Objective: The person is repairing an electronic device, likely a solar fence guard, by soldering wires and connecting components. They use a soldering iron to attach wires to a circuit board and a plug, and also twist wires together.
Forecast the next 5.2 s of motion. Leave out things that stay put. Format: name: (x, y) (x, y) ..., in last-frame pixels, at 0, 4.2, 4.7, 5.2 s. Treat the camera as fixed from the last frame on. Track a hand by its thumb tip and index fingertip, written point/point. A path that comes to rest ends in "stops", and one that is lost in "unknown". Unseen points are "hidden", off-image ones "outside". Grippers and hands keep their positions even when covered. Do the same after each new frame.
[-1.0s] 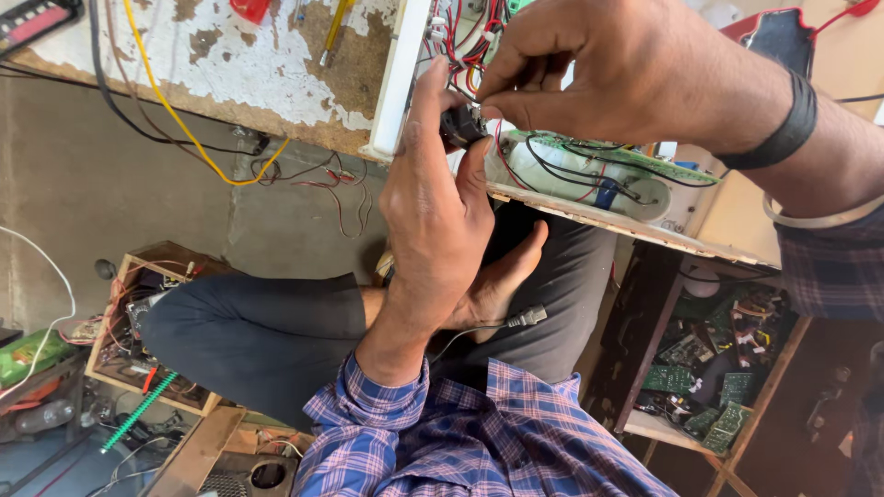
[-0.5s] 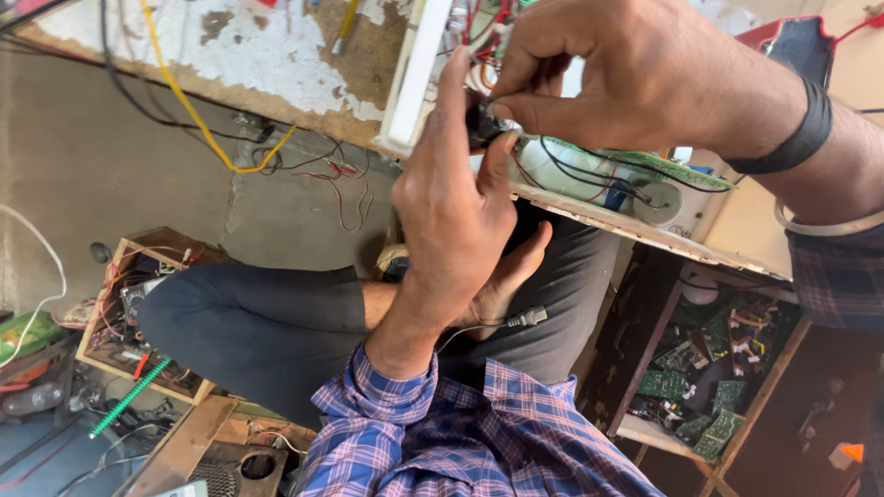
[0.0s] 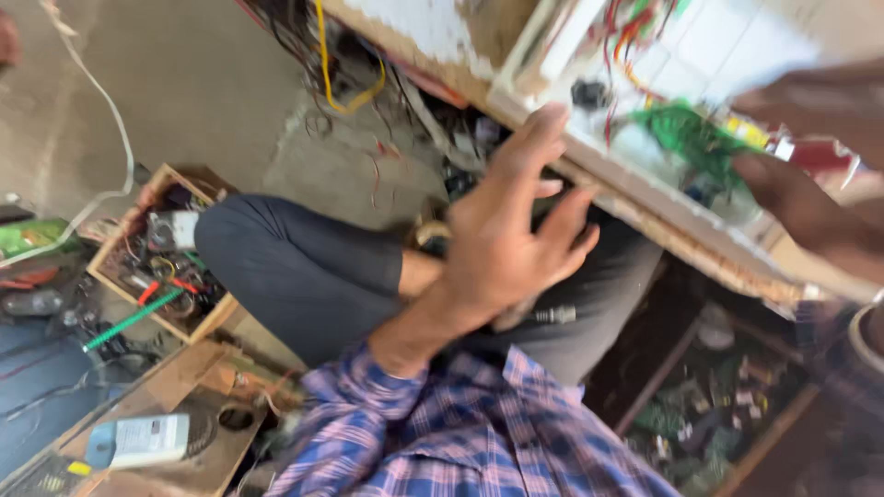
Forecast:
black power inlet socket: (590, 94) hidden (636, 121) (637, 119)
dark power cord with plug: (552, 315) (570, 133) (567, 146) (572, 144)
left hand: (581, 189)/(545, 124) (586, 148)/(581, 127) (588, 152)/(586, 131) (587, 154)/(589, 131)

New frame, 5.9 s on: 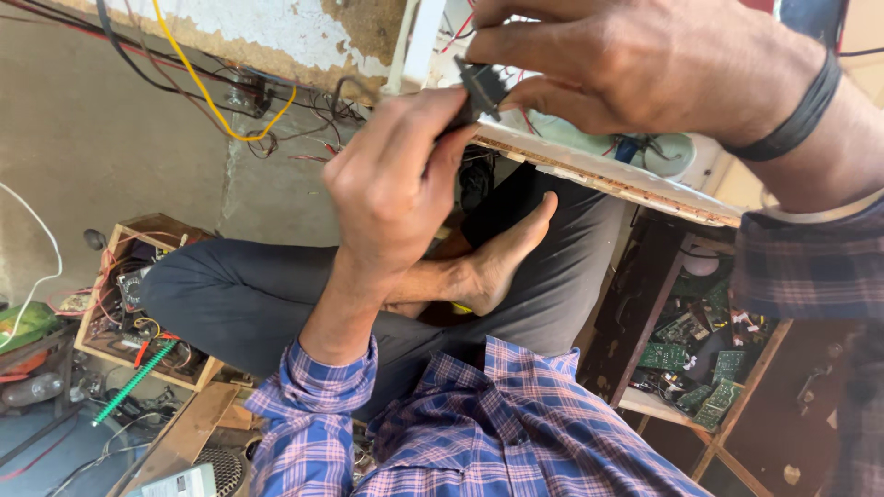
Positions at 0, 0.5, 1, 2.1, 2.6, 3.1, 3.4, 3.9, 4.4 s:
black power inlet socket: (482, 87) (482, 87) (483, 83) (488, 70) (484, 83) (484, 83) (490, 91) (515, 81) (519, 68)
dark power cord with plug: (460, 116) (459, 113) (462, 107) (465, 95) (460, 108) (471, 111) (471, 115) (500, 106) hidden
left hand: (471, 119)/(451, 88) (469, 119)/(446, 69) (468, 116)/(455, 62) (514, 103)/(455, 47) (509, 101)/(455, 50) (513, 104)/(460, 57) (518, 109)/(463, 58) (538, 94)/(487, 31) (544, 89)/outside
right hand: (522, 109)/(486, 52) (525, 65)/(522, 43) (503, 51)/(500, 27) (515, 42)/(500, 25) (535, 25)/outside unknown

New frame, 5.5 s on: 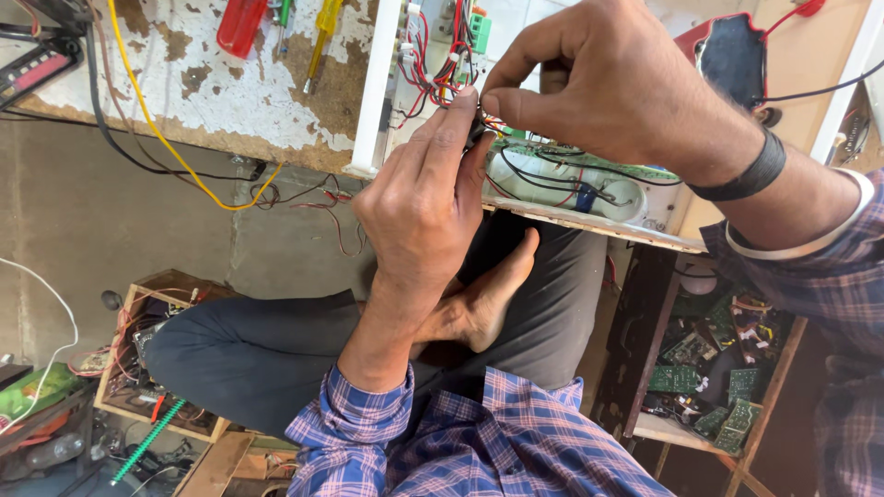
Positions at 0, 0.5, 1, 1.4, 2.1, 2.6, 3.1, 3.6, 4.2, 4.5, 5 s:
black power inlet socket: (474, 124) (467, 123) (442, 134) (438, 100) (450, 112) (444, 122) (455, 121) (459, 118) (461, 116) stops
dark power cord with plug: hidden hidden (427, 161) (419, 137) (429, 148) (429, 151) (442, 147) (445, 143) stops
red and black soldering iron: hidden hidden outside outside outside (878, 233) (635, 226) (624, 210) (616, 213) stops
left hand: (487, 134)/(465, 87) (482, 130)/(463, 96) (485, 131)/(475, 104) (489, 118)/(470, 93) (501, 125)/(489, 98) (481, 136)/(463, 104) (482, 133)/(462, 103) stops
right hand: (498, 104)/(502, 88) (493, 92)/(499, 82) outside outside outside outside/(853, 219) (646, 262)/(640, 223) (649, 246)/(644, 211) (644, 251)/(640, 213) (641, 246)/(639, 208) (637, 239)/(635, 209)

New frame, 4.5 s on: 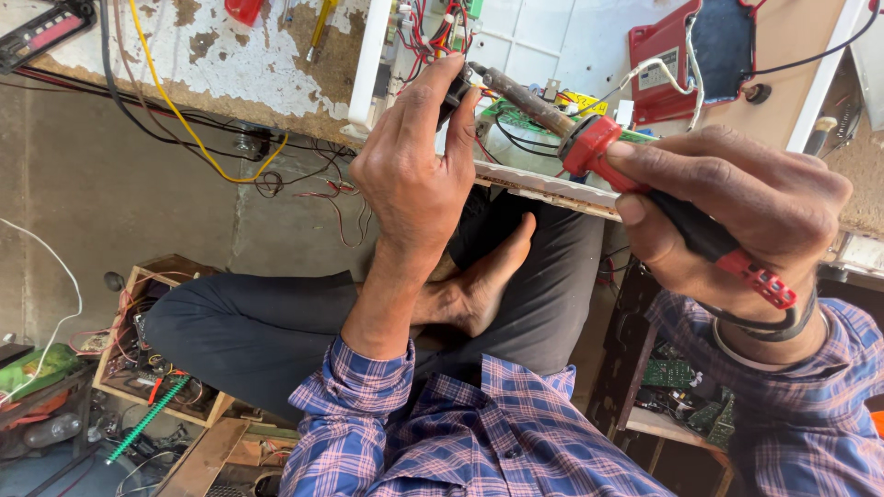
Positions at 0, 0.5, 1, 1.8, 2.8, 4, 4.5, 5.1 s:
black power inlet socket: (459, 87) (458, 84) (454, 90) (428, 100) (435, 101) (419, 135) (416, 123) (416, 123)
dark power cord with plug: (445, 113) (444, 110) (440, 114) (405, 136) (412, 132) (405, 175) (438, 113) (512, 83)
red and black soldering iron: (605, 155) (601, 151) (718, 173) hidden hidden hidden hidden hidden
yellow wire: (171, 108) (171, 108) (171, 108) (171, 108) (171, 108) (171, 108) (171, 108) (199, 179)
right hand: (626, 190)/(623, 149) (622, 182)/(619, 150) (735, 196)/(726, 160) outside (878, 263)/(876, 254) (544, 290)/(548, 272) (507, 271)/(512, 245) (378, 221)/(381, 220)

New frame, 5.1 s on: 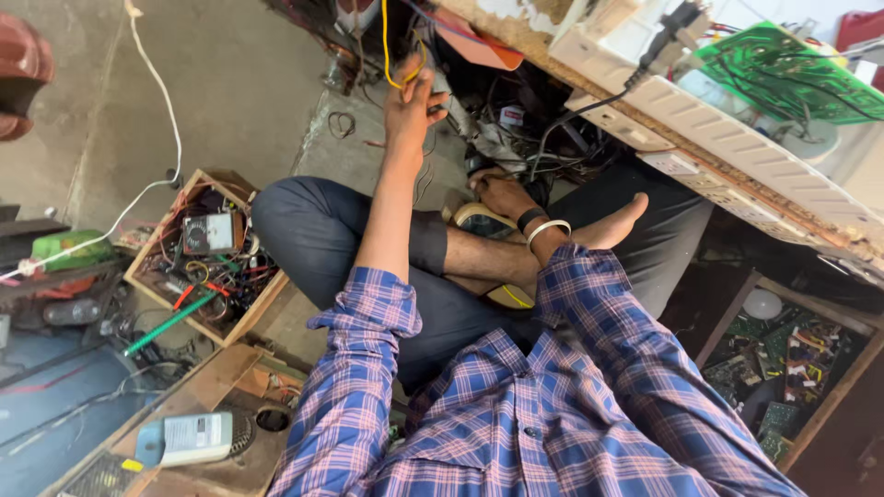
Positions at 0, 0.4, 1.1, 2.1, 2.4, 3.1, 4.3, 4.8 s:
dark power cord with plug: (649, 59) (604, 56) (604, 57) (625, 72) (637, 58) (647, 46) (638, 56) (634, 60)
yellow wire: (387, 48) (359, 59) (390, 29) (351, 191) (347, 174) (377, 169) (440, 122) (419, 125)
left hand: (427, 64)/(419, 47) (447, 172)/(450, 178) (419, 221)/(421, 212) (405, 232)/(417, 213) (394, 237)/(335, 203) (443, 228)/(430, 218) (483, 213)/(477, 219) (489, 206)/(483, 212)
right hand: (466, 176)/(466, 178) (492, 189)/(480, 162) (486, 249)/(475, 235) (495, 236)/(481, 213) (481, 229)/(466, 211) (482, 184)/(486, 179) (507, 192)/(500, 204) (490, 214)/(491, 205)

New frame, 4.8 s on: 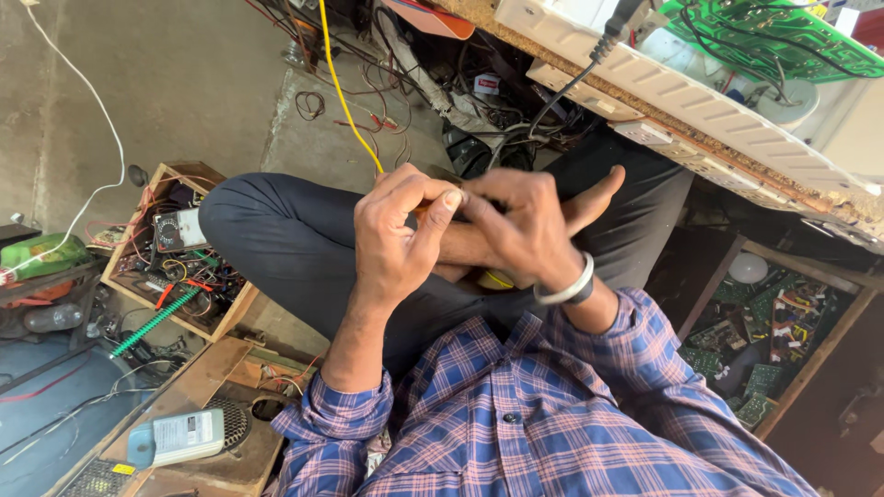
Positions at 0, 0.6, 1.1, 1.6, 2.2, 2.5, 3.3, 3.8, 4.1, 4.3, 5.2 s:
dark power cord with plug: (613, 29) (616, 31) (641, 26) (611, 27) (603, 40) (611, 41) (595, 18) (564, 6) (588, 27) (591, 31) (623, 39)
yellow wire: (337, 86) (330, 86) (323, 87) outside stops
thin brown wire: hidden hidden hidden (307, 3) (300, 163) (379, 168) (311, 155) (342, 216) (378, 229) (390, 231) (390, 182)
left hand: (457, 191)/(452, 198) (423, 185)/(427, 194) (378, 183)/(387, 187) (334, 68)/(321, 50) (306, 298)/(307, 302) (366, 327)/(393, 344) (501, 299)/(495, 266) (495, 247)/(495, 224) (517, 261)/(518, 247) (509, 247)/(507, 237) (539, 263)/(546, 246)
right hand: (461, 200)/(463, 191) (439, 239)/(440, 209) (504, 232)/(501, 216) (515, 241)/(509, 229) (492, 248)/(485, 235) (484, 259)/(479, 249) (499, 261)/(492, 255) (540, 264)/(534, 243) (560, 261)/(557, 247) (564, 253)/(559, 243) (565, 257)/(587, 230)

